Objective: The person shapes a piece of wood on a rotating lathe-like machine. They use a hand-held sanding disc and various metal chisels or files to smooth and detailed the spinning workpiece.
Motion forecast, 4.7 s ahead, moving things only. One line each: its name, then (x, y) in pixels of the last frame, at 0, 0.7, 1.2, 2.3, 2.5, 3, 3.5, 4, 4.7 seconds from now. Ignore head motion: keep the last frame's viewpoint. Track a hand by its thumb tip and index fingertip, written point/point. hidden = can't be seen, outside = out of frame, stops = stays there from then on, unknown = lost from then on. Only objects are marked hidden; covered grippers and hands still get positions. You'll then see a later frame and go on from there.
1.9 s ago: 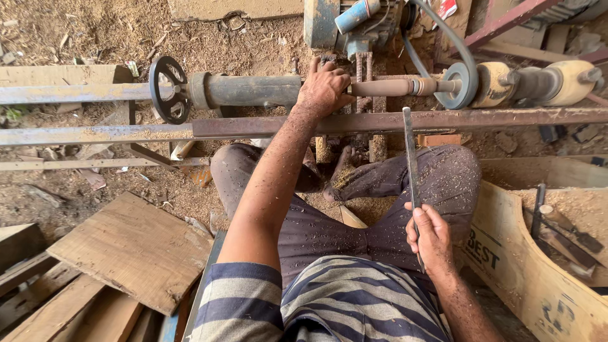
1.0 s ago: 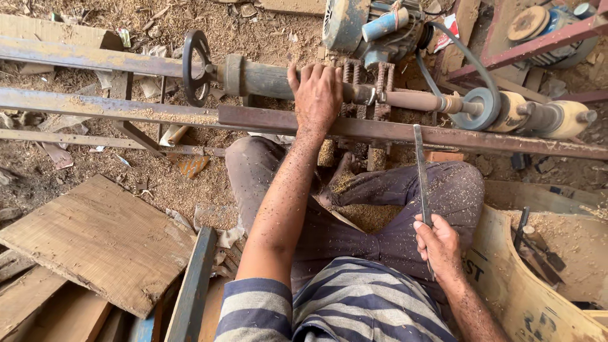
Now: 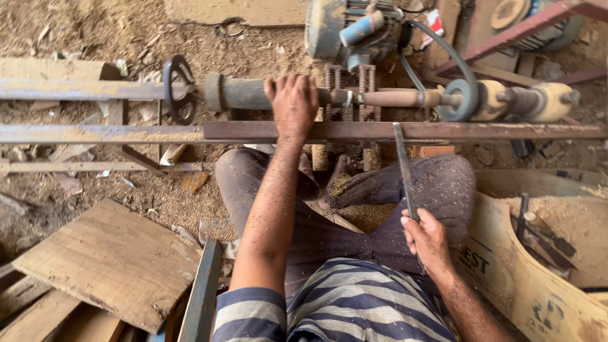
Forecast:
long flat metal chisel: (409, 190) (421, 196) (434, 198) (430, 198) (430, 198) (430, 198) (431, 198) (432, 197) (418, 139)
left hand: (313, 79)/(307, 82) (334, 101)/(326, 79) (366, 108)/(361, 79) (401, 109)/(391, 90) (401, 108)/(392, 89) (401, 109)/(395, 88) (402, 109)/(394, 92) (400, 108)/(394, 93) (399, 109)/(389, 93)
right hand: (405, 221)/(402, 215) (414, 223)/(411, 218) (426, 225)/(422, 220) (424, 225)/(418, 221) (424, 225)/(418, 221) (424, 225)/(419, 221) (424, 224)/(419, 220) (425, 225)/(419, 220) (420, 167)/(427, 148)

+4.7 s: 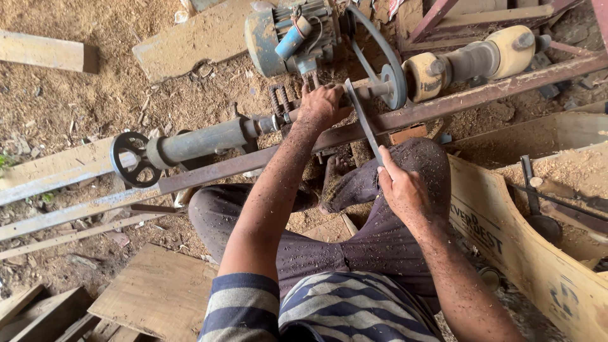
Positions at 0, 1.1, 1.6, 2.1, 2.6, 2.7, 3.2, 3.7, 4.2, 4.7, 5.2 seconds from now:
long flat metal chisel: (372, 141) (369, 140) (373, 140) (373, 143) (372, 141) (371, 140) (371, 140) (369, 140) (378, 139) (423, 193) (424, 183)
left hand: (352, 111)/(340, 96) (347, 114)/(329, 101) (347, 113)/(325, 88) (341, 118)/(320, 88) (344, 116)/(321, 92) (343, 114)/(320, 92) (343, 113)/(322, 91) (342, 112)/(322, 91) (343, 110)/(324, 90) (333, 94)/(331, 87) (333, 95)/(328, 86)
right hand: (381, 169)/(386, 147) (381, 169)/(383, 147) (381, 173)/(385, 148) (379, 173)/(384, 151) (379, 167)/(384, 146) (379, 168)/(384, 146) (376, 168)/(383, 146) (372, 167)/(380, 146) (382, 173)/(385, 151) (421, 221)/(422, 206) (420, 212)/(419, 198)

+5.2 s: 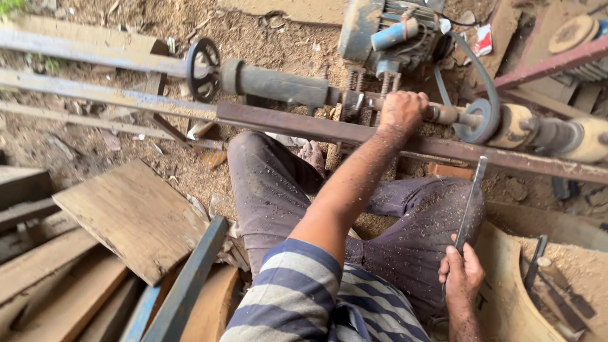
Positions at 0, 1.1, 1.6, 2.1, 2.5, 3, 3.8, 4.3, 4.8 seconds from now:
long flat metal chisel: (465, 225) (480, 225) (482, 224) (486, 221) (486, 223) (485, 223) (487, 223) (487, 222) (474, 224)
left hand: (415, 108)/(414, 97) (430, 110)/(427, 108) (407, 115)/(404, 101) (370, 86)/(365, 80) (384, 118)/(381, 93) (389, 117)/(383, 100) (388, 117)/(382, 99) (389, 113)/(386, 95) (304, 69)/(297, 68)
right hand: (450, 249)/(452, 236) (460, 244)/(459, 244) (461, 243)/(459, 244) (464, 244)/(462, 242) (464, 245)/(462, 243) (464, 246)/(462, 245) (466, 245)/(464, 243) (465, 244)/(463, 243) (455, 246)/(453, 244)

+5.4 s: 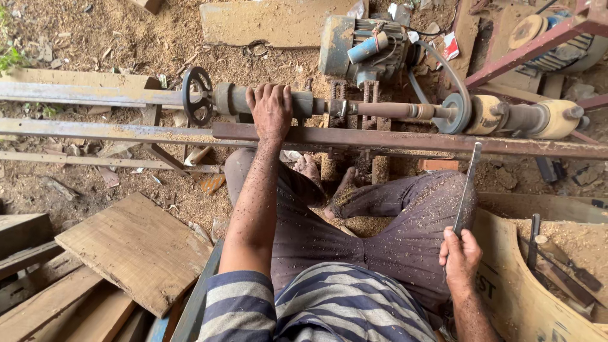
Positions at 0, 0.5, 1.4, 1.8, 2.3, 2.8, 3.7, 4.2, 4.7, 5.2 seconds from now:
long flat metal chisel: (463, 209) (464, 208) (476, 210) (588, 255) hidden hidden (580, 265) stops
left hand: (288, 88)/(282, 87) (356, 120)/(352, 96) (347, 117)/(341, 102) (351, 116)/(346, 98) (347, 103)/(349, 89) (355, 130)/(347, 107) (354, 124)/(349, 107) (360, 120)/(349, 104) (387, 123)/(381, 105) (386, 109)/(382, 106)
right hand: (448, 232)/(445, 232) (448, 231)/(446, 232) (463, 232)/(457, 234) (555, 243)/(547, 240) (565, 255)/(574, 254) (514, 215)/(527, 204) (446, 195)/(451, 184) (441, 208)/(460, 193) stops

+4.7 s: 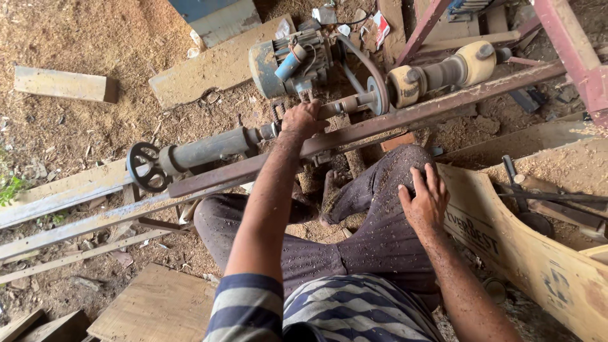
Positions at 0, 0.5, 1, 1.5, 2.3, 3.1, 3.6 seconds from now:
left hand: (327, 126)/(317, 112) (323, 114)/(320, 112) (320, 117)/(318, 110) (249, 137)/(248, 130) (216, 222)/(226, 220) (227, 190)/(237, 187) (245, 168)/(253, 167)
right hand: (402, 187)/(414, 168) (403, 186)/(414, 167) (405, 186)/(415, 168) (407, 183)/(417, 164) (398, 184)/(405, 161) (389, 138)/(383, 127) (374, 123)/(373, 110)

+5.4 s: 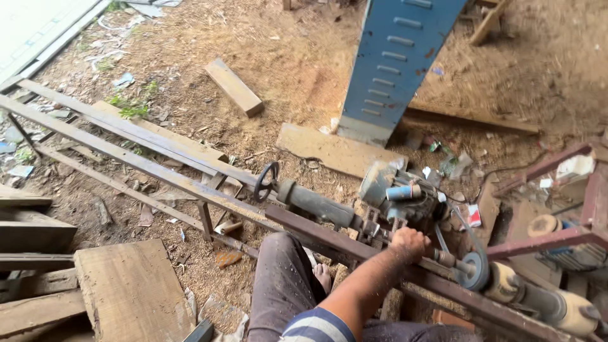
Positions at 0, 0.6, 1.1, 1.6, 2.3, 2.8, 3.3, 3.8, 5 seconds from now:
left hand: (421, 247)/(424, 245) (450, 258)/(443, 235) (426, 243)/(422, 236) (406, 249)/(405, 241) (421, 245)/(418, 229) (375, 201)/(367, 189) (368, 193)/(372, 189) (372, 196)/(369, 192) (382, 201)/(376, 196)

